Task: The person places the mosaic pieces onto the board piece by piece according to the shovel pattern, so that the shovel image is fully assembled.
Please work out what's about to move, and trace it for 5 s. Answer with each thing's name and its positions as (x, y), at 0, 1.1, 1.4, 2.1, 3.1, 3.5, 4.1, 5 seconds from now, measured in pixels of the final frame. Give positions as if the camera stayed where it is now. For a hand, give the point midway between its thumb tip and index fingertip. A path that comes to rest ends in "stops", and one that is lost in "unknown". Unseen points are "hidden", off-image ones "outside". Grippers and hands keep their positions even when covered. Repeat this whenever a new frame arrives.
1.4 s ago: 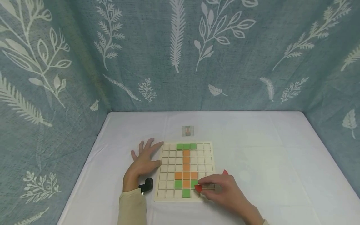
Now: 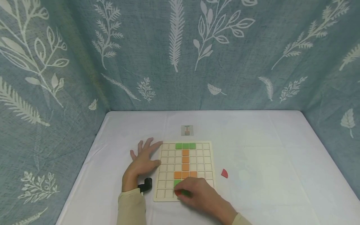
red quarter-circle mosaic piece: (224, 173) (224, 173) (224, 173) (226, 178) (226, 181) (226, 183) (223, 184) (196, 193)
right hand: (170, 191) (186, 177) (203, 169) (220, 175) (216, 178) (215, 180) (211, 182) (185, 191)

